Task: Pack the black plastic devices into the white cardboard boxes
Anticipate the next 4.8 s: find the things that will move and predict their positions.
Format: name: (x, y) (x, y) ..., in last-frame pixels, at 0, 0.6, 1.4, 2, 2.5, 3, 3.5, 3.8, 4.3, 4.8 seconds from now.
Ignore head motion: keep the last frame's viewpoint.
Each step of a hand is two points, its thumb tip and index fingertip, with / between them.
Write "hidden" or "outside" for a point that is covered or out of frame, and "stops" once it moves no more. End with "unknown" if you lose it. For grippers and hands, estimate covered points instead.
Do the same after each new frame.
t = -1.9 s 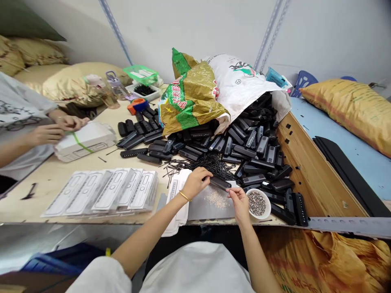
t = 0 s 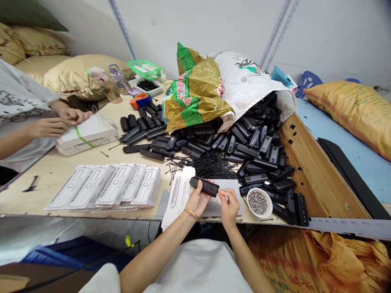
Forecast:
black plastic device: (205, 186) (210, 187) (219, 185) (192, 198) (192, 198) (192, 198) hidden hidden hidden hidden
white cardboard box: (178, 194) (178, 194) (178, 194) (178, 194) (177, 199) (190, 210) (191, 216) (199, 216) (199, 221) (211, 189)
left hand: (202, 180)/(203, 179) (206, 181)/(204, 180) (225, 178)/(221, 178) (199, 194)/(199, 179) (181, 193)/(174, 176) (197, 192)/(193, 178) (202, 189)/(193, 181) (209, 195)/(195, 178) (212, 184)/(200, 170) (211, 195)/(212, 181)
right hand: (220, 193)/(217, 193) (223, 200)/(219, 204) (276, 214)/(279, 226) (205, 182)/(203, 184) (190, 177)/(192, 177) (207, 178)/(206, 174) (205, 182)/(205, 178) (208, 177)/(209, 180) (213, 179)/(206, 183) unknown

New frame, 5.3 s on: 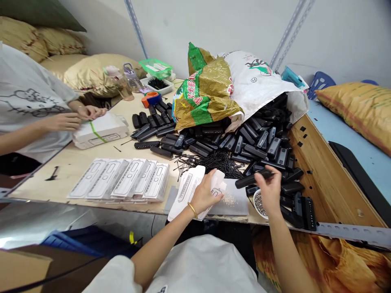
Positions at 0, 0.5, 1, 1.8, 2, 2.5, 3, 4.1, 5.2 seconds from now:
black plastic device: (252, 179) (220, 185) (220, 179) hidden hidden hidden hidden hidden hidden
white cardboard box: (214, 189) (216, 185) (218, 182) (220, 186) (222, 185) (192, 169) (156, 181) stops
left hand: (223, 194)/(217, 170) (220, 189)/(213, 169) (221, 188)/(215, 168) (227, 193)/(218, 172) (229, 193)/(222, 175) (199, 170)/(191, 162) (170, 159)/(170, 150) (213, 173)/(211, 172) (209, 177)/(211, 174)
right hand: (250, 175)/(257, 167) (235, 168)/(234, 172) (239, 164)/(242, 162) (220, 189)/(218, 186) (226, 187)/(221, 184) (243, 188)/(237, 182) (259, 194)/(259, 196) (234, 192)/(233, 191) (233, 191)/(232, 192)

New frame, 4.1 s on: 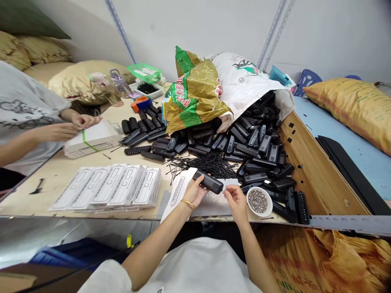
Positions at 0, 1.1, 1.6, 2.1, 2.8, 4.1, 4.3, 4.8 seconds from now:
black plastic device: (208, 181) (209, 185) (206, 184) (219, 187) (230, 186) stops
white cardboard box: (178, 194) (178, 194) (178, 194) (178, 194) (179, 194) (202, 212) (199, 214) (202, 216)
left hand: (204, 175)/(202, 173) (200, 179)/(203, 175) (200, 177)/(200, 176) (219, 186)/(217, 179) (196, 196)/(190, 179) (210, 197)/(203, 177) (208, 193)/(196, 180) (210, 193)/(201, 176)
right hand: (226, 191)/(225, 190) (225, 190)/(223, 192) (222, 193)/(220, 194) (241, 194)/(241, 193) (204, 185)/(201, 184) (212, 180)/(211, 186) (211, 180)/(210, 181) (211, 186)/(210, 185)

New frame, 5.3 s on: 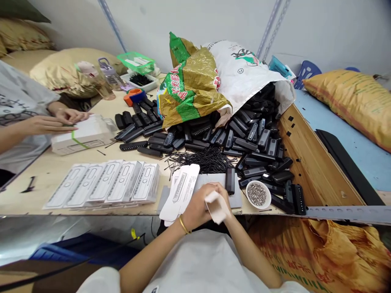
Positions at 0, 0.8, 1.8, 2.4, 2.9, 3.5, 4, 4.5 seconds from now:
black plastic device: (230, 180) (219, 181) hidden hidden hidden hidden hidden hidden
white cardboard box: (216, 207) (215, 187) (217, 181) (211, 187) (140, 177) (138, 180) stops
black plastic device: hidden hidden hidden hidden hidden (199, 145) (196, 150) (199, 179)
left hand: (218, 203)/(218, 186) (219, 194)/(217, 177) (220, 189)/(218, 178) (219, 192)/(213, 174) (150, 170)/(143, 160) (203, 147)/(201, 144) (192, 158)/(194, 147) (194, 168)/(196, 169)
right hand: (215, 187)/(215, 184) (228, 167)/(224, 169) (220, 175)/(223, 168) (215, 189)/(209, 183) (246, 181)/(243, 179) (250, 188)/(249, 191) (251, 188)/(250, 190) (253, 186)/(254, 188)

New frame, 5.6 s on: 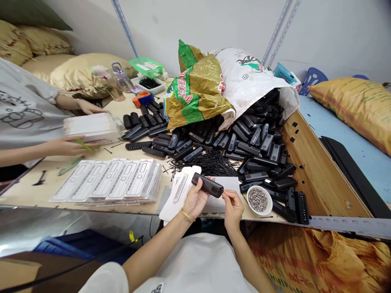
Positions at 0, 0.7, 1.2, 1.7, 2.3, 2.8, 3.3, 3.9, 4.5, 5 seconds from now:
black plastic device: (208, 185) (214, 177) (214, 177) (214, 177) (214, 177) (214, 177) (225, 179) (238, 181) (204, 184) (211, 179)
white cardboard box: (179, 191) (179, 191) (184, 192) (198, 209) (204, 217) (200, 222) (199, 188) (208, 190) (207, 184) (213, 180)
left hand: (203, 177)/(204, 175) (208, 186)/(206, 170) (189, 193)/(187, 178) (204, 187)/(203, 176) (211, 191)/(199, 177) (207, 189)/(200, 177) (210, 196)/(206, 181) (214, 196)/(211, 184) (213, 188)/(206, 172) (217, 186)/(210, 168)
right hand: (224, 193)/(223, 194) (218, 181)/(216, 181) (198, 175)/(199, 176) (209, 180)/(209, 176) (210, 180)/(214, 185) (210, 187)/(207, 187) unknown

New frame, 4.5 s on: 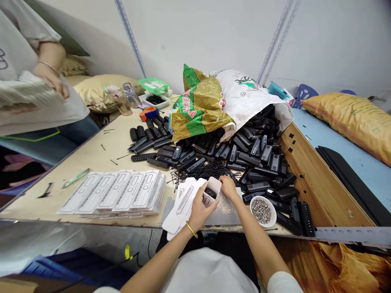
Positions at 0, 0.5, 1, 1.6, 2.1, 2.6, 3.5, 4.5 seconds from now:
white cardboard box: (211, 194) (216, 190) (212, 190) (214, 195) (144, 185) (146, 188) stops
black plastic device: hidden hidden hidden hidden hidden (197, 163) (207, 190) (223, 189)
left hand: (217, 198)/(209, 181) (221, 196)/(213, 178) (219, 200)/(213, 181) (217, 197)/(213, 182) (162, 169)/(157, 162) (202, 159)/(199, 156) (210, 187)/(211, 186) (227, 195)/(225, 188)
right hand: (219, 181)/(220, 184) (226, 180)/(227, 172) (213, 189)/(212, 189) (217, 198)/(216, 186) (255, 205)/(255, 207) (258, 201)/(258, 202) (225, 200)/(222, 202) (251, 193)/(249, 194)

